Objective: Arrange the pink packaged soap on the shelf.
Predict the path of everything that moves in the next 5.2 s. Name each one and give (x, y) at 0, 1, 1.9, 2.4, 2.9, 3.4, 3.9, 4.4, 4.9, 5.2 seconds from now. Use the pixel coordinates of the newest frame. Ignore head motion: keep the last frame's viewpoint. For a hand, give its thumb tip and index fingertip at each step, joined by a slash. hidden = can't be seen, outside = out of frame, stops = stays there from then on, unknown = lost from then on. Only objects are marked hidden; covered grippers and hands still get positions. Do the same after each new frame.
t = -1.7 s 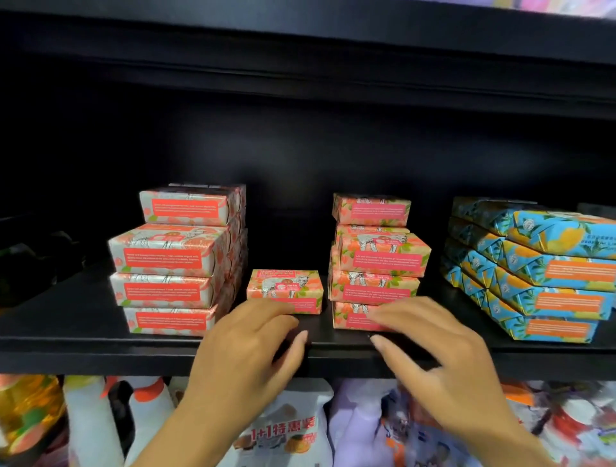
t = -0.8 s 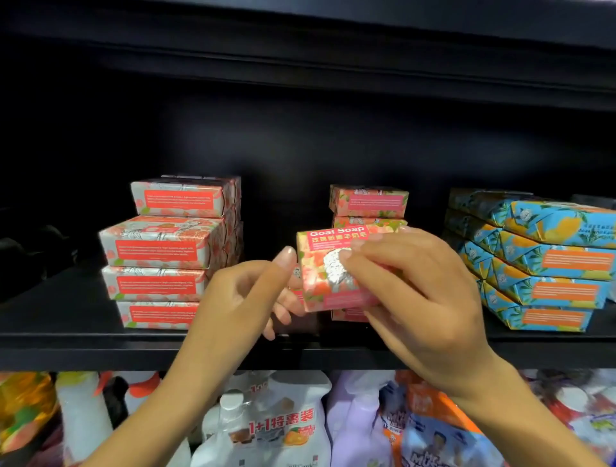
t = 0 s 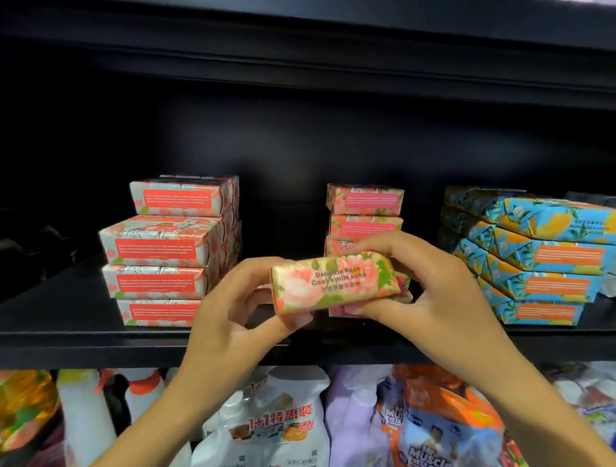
pink floral wrapped soap bar: (335, 282) (347, 298) (297, 269) (293, 257) (295, 262) (288, 260) (278, 251) stops
pink floral wrapped soap bar: (371, 271) (371, 271) (371, 271) (371, 271) (371, 271) (371, 271) (371, 271) (365, 274) (347, 296) (346, 298)
left hand: (311, 310)/(306, 261) (332, 319)/(313, 238) (306, 298)/(259, 256) (306, 271)/(258, 250) (296, 269)/(246, 230) (243, 292)/(260, 257) (268, 286)/(271, 264) (291, 309)/(280, 327) (331, 274)/(331, 298) (333, 314)/(315, 263)
right hand: (338, 304)/(340, 251) (346, 315)/(348, 258) (349, 333)/(353, 314) (337, 359)/(341, 336) (340, 357)/(339, 331) (337, 364)/(339, 333) (334, 366)/(338, 335) (362, 310)/(379, 260) (367, 306)/(367, 279) (353, 321)/(378, 238)

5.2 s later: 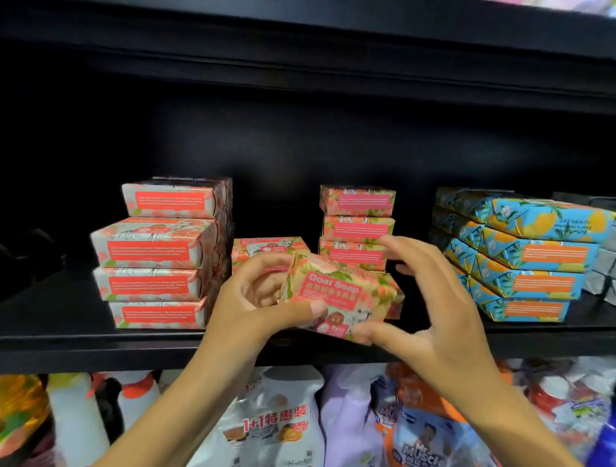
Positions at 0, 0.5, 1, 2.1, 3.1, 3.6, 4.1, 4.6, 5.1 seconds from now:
pink floral wrapped soap bar: (339, 298) (341, 288) (329, 294) (291, 229) (284, 231) (279, 232) stops
pink floral wrapped soap bar: (393, 297) (393, 297) (393, 297) (393, 297) (393, 297) (362, 294) (362, 304) (362, 298) (367, 289)
left hand: (326, 314)/(308, 263) (327, 323)/(303, 237) (328, 335)/(305, 257) (306, 257)/(259, 213) (261, 250)/(260, 226) (298, 321)/(288, 328) (297, 321)/(294, 333) (344, 311)/(341, 292) (347, 317)/(333, 270)
right hand: (346, 320)/(370, 238) (344, 305)/(353, 266) (352, 364)/(367, 220) (322, 355)/(325, 314) (325, 362)/(325, 339) (357, 302)/(362, 279) (352, 334)/(348, 274) (353, 314)/(366, 254) (359, 324)/(382, 254)

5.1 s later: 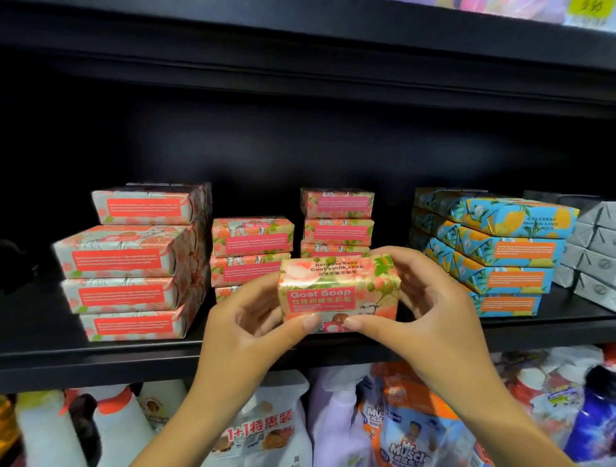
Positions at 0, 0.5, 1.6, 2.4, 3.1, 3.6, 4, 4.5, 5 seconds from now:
pink floral wrapped soap bar: (340, 292) (323, 311) (319, 279) (299, 284) (261, 209) (260, 208) (249, 208) stops
pink floral wrapped soap bar: (338, 204) (338, 204) (338, 204) (338, 204) (338, 204) (338, 204) (336, 203) (347, 217) (314, 285)
left hand: (325, 320)/(311, 274) (296, 315)/(274, 280) (320, 308)/(309, 259) (301, 318)/(285, 259) (268, 211)/(234, 168) (241, 217)/(236, 195) (290, 316)/(278, 330) (285, 303)/(280, 327) (306, 291)/(309, 308)
right hand: (336, 327)/(358, 256) (351, 327)/(346, 289) (351, 305)/(343, 244) (328, 284)/(319, 245) (301, 354)/(294, 318) (303, 355)/(296, 322) (334, 224)/(348, 196) (352, 229)/(361, 206) (328, 296)/(336, 280)

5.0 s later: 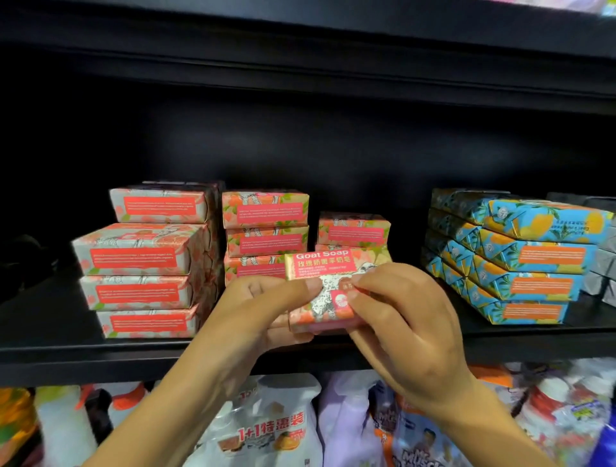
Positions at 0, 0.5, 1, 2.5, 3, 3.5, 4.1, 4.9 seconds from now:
pink floral wrapped soap bar: (332, 288) (344, 299) (343, 301) (275, 322) (279, 310) (271, 298) (280, 312) (280, 312)
pink floral wrapped soap bar: (353, 230) (353, 230) (353, 230) (353, 230) (353, 230) (353, 230) (348, 235) (328, 291)
left hand: (324, 294)/(326, 311) (322, 331)/(323, 277) (334, 346)/(314, 270) (280, 338)/(258, 289) (264, 336)/(270, 316) (257, 322)/(260, 299) (292, 336)/(280, 342) (322, 319)/(309, 276)
right hand: (345, 300)/(354, 283) (348, 321)/(353, 265) (341, 334)/(360, 264) (318, 369)/(320, 311) (322, 374)/(328, 328) (317, 371)/(318, 318) (348, 259)/(353, 222) (348, 306)/(365, 243)

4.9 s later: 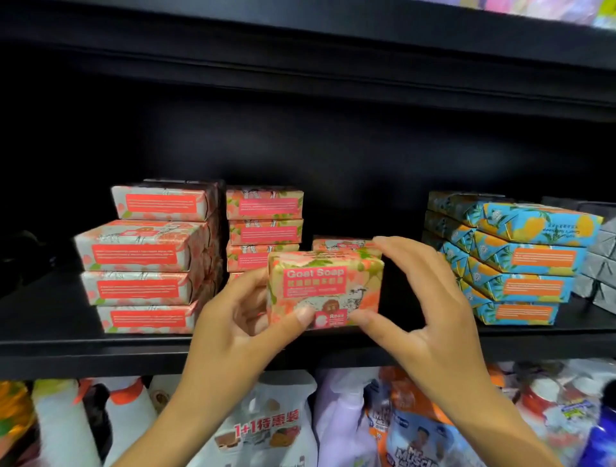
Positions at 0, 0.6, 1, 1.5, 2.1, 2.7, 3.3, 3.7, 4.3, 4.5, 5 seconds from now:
pink floral wrapped soap bar: (325, 288) (329, 307) (324, 295) (314, 312) (264, 267) (274, 271) (261, 271) stops
pink floral wrapped soap bar: (345, 246) (345, 246) (345, 246) (345, 246) (345, 246) (345, 246) (343, 254) (341, 262) (336, 294) (337, 286) (323, 310)
left hand: (319, 316)/(307, 274) (336, 361)/(309, 279) (329, 327)/(302, 243) (315, 368)/(301, 280) (296, 293)/(245, 244) (267, 280)/(261, 263) (300, 333)/(287, 337) (301, 335)/(290, 342) (326, 316)/(330, 289) (325, 327)/(321, 281) (327, 382)/(307, 278)
right hand: (345, 304)/(362, 243) (340, 334)/(356, 267) (330, 318)/(339, 243) (332, 316)/(355, 280) (316, 370)/(316, 333) (320, 378)/(322, 340) (346, 279)/(352, 237) (358, 282)/(355, 253) (343, 328)/(355, 262) (356, 311)/(376, 223) (353, 312)/(354, 278)

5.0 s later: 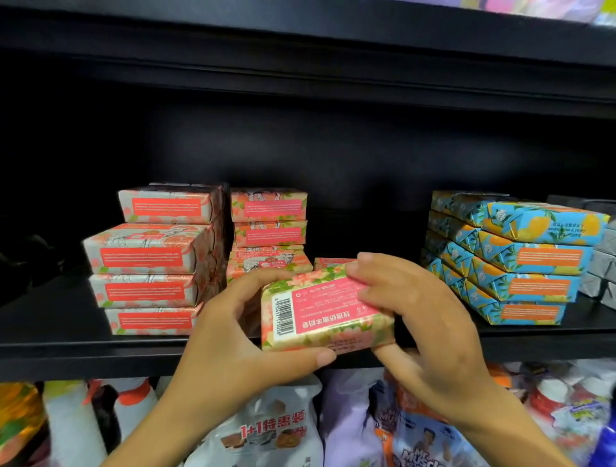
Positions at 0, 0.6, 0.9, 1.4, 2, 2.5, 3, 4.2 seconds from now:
pink floral wrapped soap bar: (327, 311) (319, 316) (313, 312) (279, 242) (286, 245) (272, 244) stops
pink floral wrapped soap bar: (334, 263) (334, 263) (334, 263) (334, 263) (334, 263) (334, 263) (347, 278) (354, 307)
left hand: (332, 383)/(311, 279) (319, 389)/(285, 262) (309, 367)/(296, 293) (295, 272)/(251, 228) (274, 257)/(256, 239) (261, 287)/(263, 267) (309, 330)/(295, 343) (340, 319)/(323, 283)
right hand: (358, 313)/(358, 279) (337, 331)/(344, 285) (342, 318)/(350, 292) (331, 351)/(328, 314) (338, 355)/(331, 335) (337, 357)/(329, 332) (352, 286)/(346, 259) (351, 341)/(370, 246)

